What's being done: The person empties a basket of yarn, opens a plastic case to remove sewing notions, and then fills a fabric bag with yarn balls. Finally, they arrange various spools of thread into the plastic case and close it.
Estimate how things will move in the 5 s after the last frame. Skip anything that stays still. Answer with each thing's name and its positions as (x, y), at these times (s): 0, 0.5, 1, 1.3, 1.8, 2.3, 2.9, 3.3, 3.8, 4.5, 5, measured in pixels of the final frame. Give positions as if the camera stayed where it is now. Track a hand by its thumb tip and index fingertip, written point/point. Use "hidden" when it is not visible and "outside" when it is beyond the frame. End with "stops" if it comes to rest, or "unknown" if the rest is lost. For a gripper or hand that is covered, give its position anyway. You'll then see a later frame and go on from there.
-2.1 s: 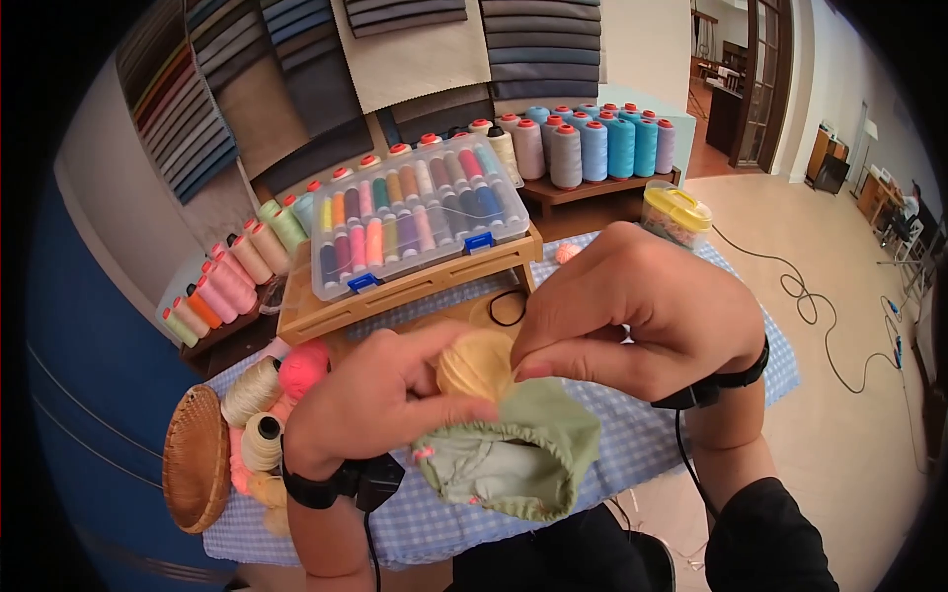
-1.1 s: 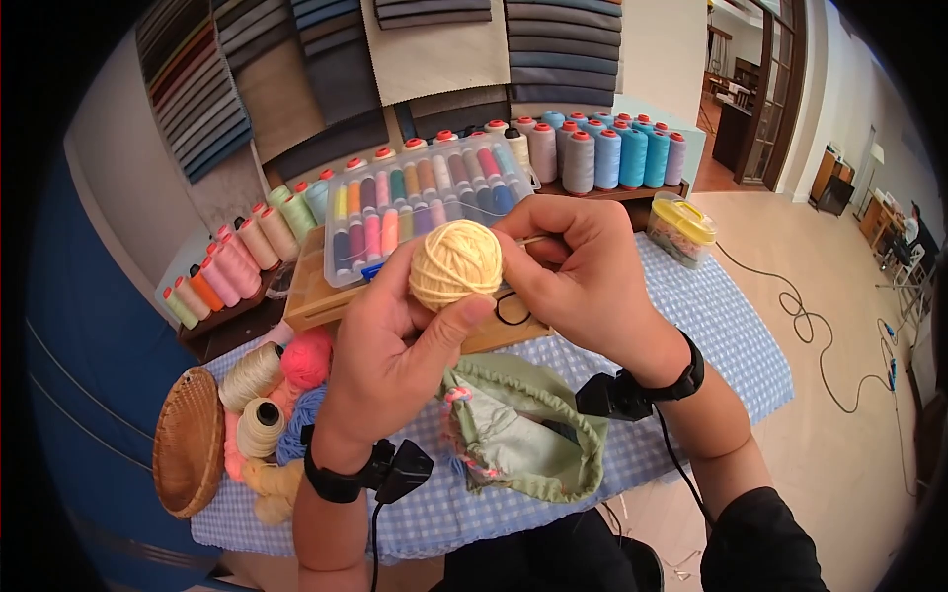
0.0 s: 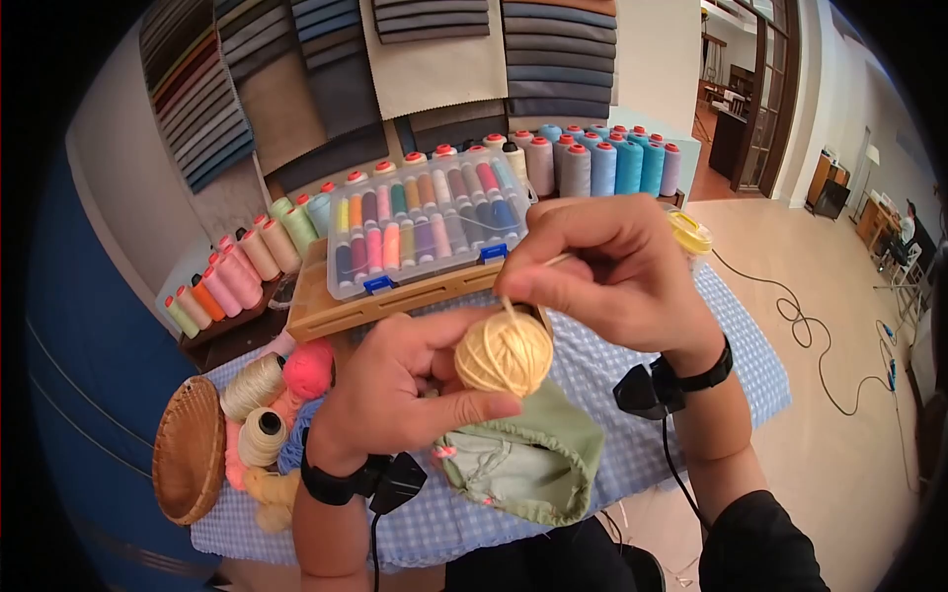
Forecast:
yellow yarn ball: (504, 355) (496, 314) (493, 309) (447, 282) (427, 267) (486, 308) (528, 456) (515, 420) (501, 484) hidden hidden
green drawstring fabric bag: (521, 459) (521, 459) (521, 459) (521, 459) (521, 459) (521, 459) (471, 447) (504, 449) (504, 464) (490, 457) (481, 447)
left hand: (505, 396)/(512, 323) (526, 362)/(505, 271) (519, 356)/(491, 253) (468, 323)/(433, 229) (457, 296)/(403, 209) (493, 334)/(462, 247) (441, 541)/(380, 445) (464, 572)/(408, 512) (440, 512)/(431, 504) (441, 519)/(425, 503) (405, 502)/(404, 484)
right hand: (515, 280)/(513, 284) (488, 247)/(482, 267) (482, 246)/(470, 270) (458, 274)/(450, 304) (476, 291)/(465, 311) (450, 329)/(446, 320) (545, 510)/(514, 436) (522, 492)/(514, 396) (547, 483)/(500, 458) (531, 492)/(532, 481) (518, 491)/(525, 478)

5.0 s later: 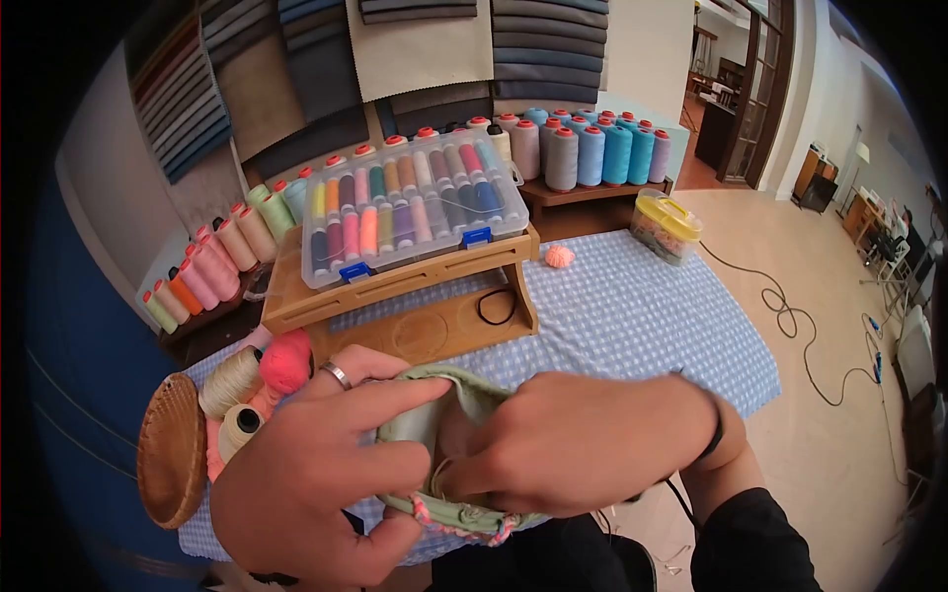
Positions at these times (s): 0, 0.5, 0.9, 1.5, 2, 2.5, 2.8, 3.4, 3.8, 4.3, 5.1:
green drawstring fabric bag: (467, 447) (484, 437) (471, 420) (488, 403) (486, 397) (506, 389) (493, 391) (487, 383) (466, 355) (456, 372) (408, 433)
small peach yarn ball: (558, 256) (555, 256) (554, 217) hidden hidden hidden hidden hidden hidden hidden hidden
left hand: (387, 509)/(384, 491) (378, 490)/(369, 475) (377, 480)/(373, 466) (415, 482)/(414, 462) (415, 477)/(423, 458) (429, 468)/(437, 453) (429, 464)/(437, 449) (426, 456)/(414, 431) (412, 393)/(385, 375) (402, 355)/(372, 342) (430, 353)/(416, 328)
right hand: (508, 492)/(514, 478) (557, 269)/(555, 248) (557, 229)/(553, 222) (542, 400)/(524, 370) (533, 373)/(542, 375) (562, 381)/(536, 365) (536, 402)/(525, 374) (525, 388)/(527, 374) (465, 451)/(513, 382) (499, 268)/(515, 332) outside

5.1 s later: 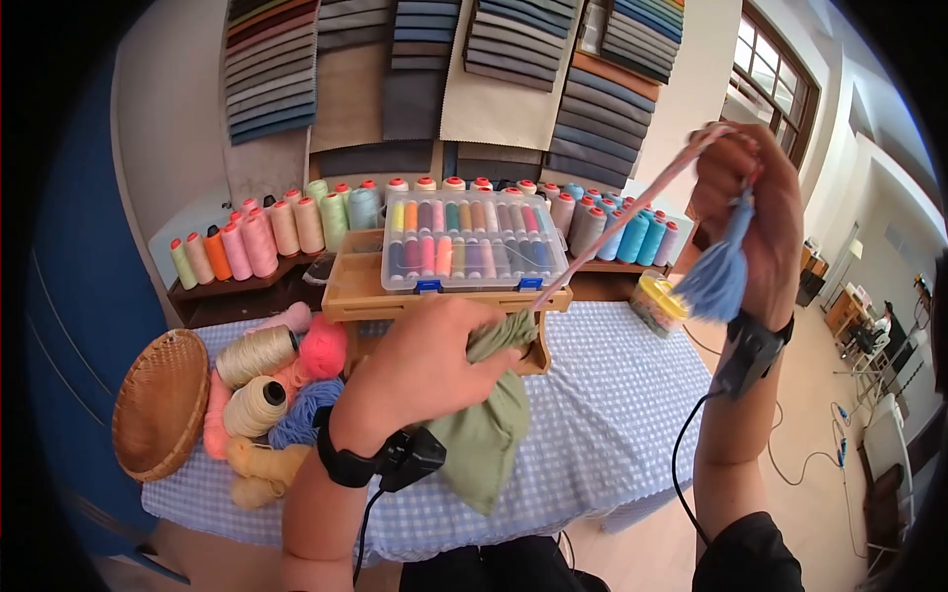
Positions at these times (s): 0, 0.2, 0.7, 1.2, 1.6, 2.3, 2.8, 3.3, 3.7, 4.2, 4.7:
green drawstring fabric bag: (481, 414) (458, 385) (479, 352) (563, 432) (648, 343) (592, 300) stops
round woven basket: (160, 404) (160, 404) (160, 404) (160, 404) (160, 404) (160, 404) (160, 404) (160, 404) (160, 404) (160, 405) (117, 387)
left hand: (513, 355)/(498, 337) (491, 326)/(476, 310) (465, 284)/(466, 259) (584, 370)/(591, 337) (602, 400)/(588, 327) (579, 473)/(567, 429) (375, 514)/(366, 473) (240, 500)/(207, 472) (248, 503)/(212, 471) (138, 455)/(155, 463) (92, 481)/(102, 472)
right hand: (742, 118)/(750, 150) (767, 117)/(773, 141) (629, 401)/(612, 285) (567, 398)/(565, 379) (687, 310)/(673, 317) (616, 355)/(625, 367) (645, 380)/(649, 372) (624, 385)/(636, 351) (628, 382)/(640, 353) (586, 430)/(598, 412) (581, 461)/(585, 441)

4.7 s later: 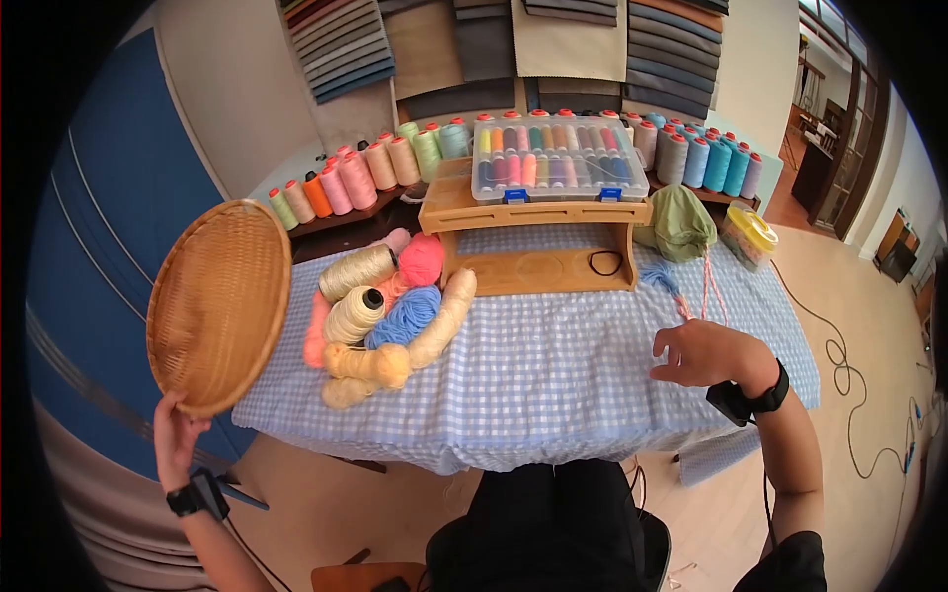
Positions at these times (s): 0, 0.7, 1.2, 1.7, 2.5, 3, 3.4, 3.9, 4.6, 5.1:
round woven basket: (218, 308) (553, 400) (566, 338) stops
pale yellow thread cone: (354, 315) (354, 315) (354, 315) (359, 311) (332, 243) (479, 167) (532, 101) (489, 99) (498, 94) (494, 107)
left hand: (180, 393)/(193, 386) (427, 423)/(442, 405) (445, 362)/(436, 342) (367, 329)/(361, 282) (344, 263)/(332, 201) (424, 132)/(461, 105) (468, 82)/(498, 58) (413, 90)/(453, 73) (418, 94)/(475, 69) (422, 96)/(455, 76)
right hand: (657, 375)/(664, 357) (693, 323)/(688, 339) (678, 290)/(683, 308) (751, 217)/(748, 231) (714, 239)/(715, 254) (711, 239)/(713, 255) (719, 202)/(718, 216) (570, 211)/(576, 231) (576, 200)/(582, 229) (568, 242)/(588, 259)

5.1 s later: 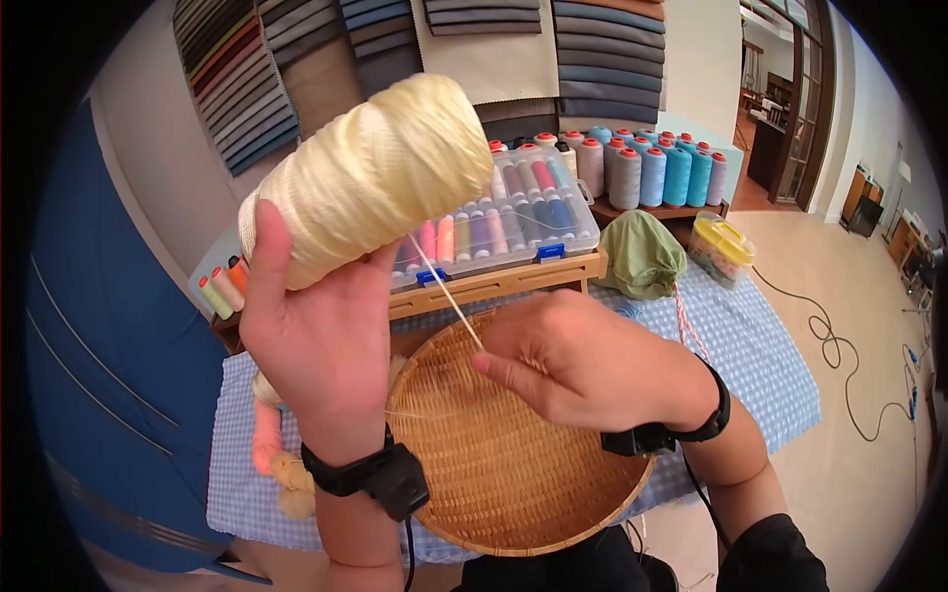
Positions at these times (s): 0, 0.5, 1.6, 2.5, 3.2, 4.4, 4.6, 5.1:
pale yellow thread cone: (367, 181) (439, 250) (465, 283) (513, 355) (470, 237) (469, 272) (490, 319) (514, 395)
left hand: (242, 213)/(299, 155) (455, 281)/(390, 172) (304, 250)/(381, 183) (506, 396)/(479, 254) (375, 207)/(387, 177) (468, 248)/(413, 200) (513, 340)/(472, 229) (480, 398)/(468, 305)
right hand: (486, 366)/(520, 375) (672, 210)/(638, 280) (531, 255)/(535, 268) (575, 275)/(575, 264) (497, 284)/(491, 297) (504, 302)/(533, 185) (502, 378)/(471, 256) (544, 422)/(488, 370)

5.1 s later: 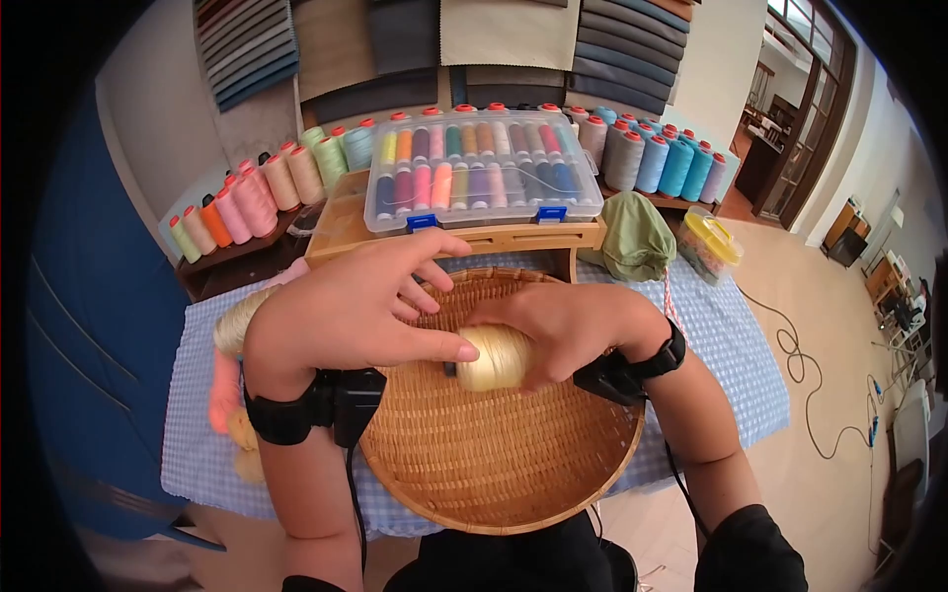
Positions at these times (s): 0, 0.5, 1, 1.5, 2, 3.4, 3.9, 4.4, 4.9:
pale yellow thread cone: (501, 358) (497, 352) (499, 367) (512, 343) (511, 353) (515, 358) (522, 372) (611, 391) (611, 391)
glossy beige thread cone: (240, 323) (240, 323) (240, 323) (240, 323) (240, 323) (106, 265) (179, 175) (390, 186) (458, 242)
left hand: (472, 355)/(463, 255) (448, 356)/(443, 263) (395, 382)/(385, 288) (358, 421)/(344, 406) (299, 426)/(298, 392) (111, 310)/(113, 246) unknown
right hand: (529, 390)/(473, 330) (519, 390)/(489, 339) (531, 397)/(493, 340) (546, 360)/(523, 314) (544, 377)/(513, 325) (550, 382)/(519, 327) (551, 394)/(518, 334) (520, 312)/(474, 313) (611, 300)/(589, 298)

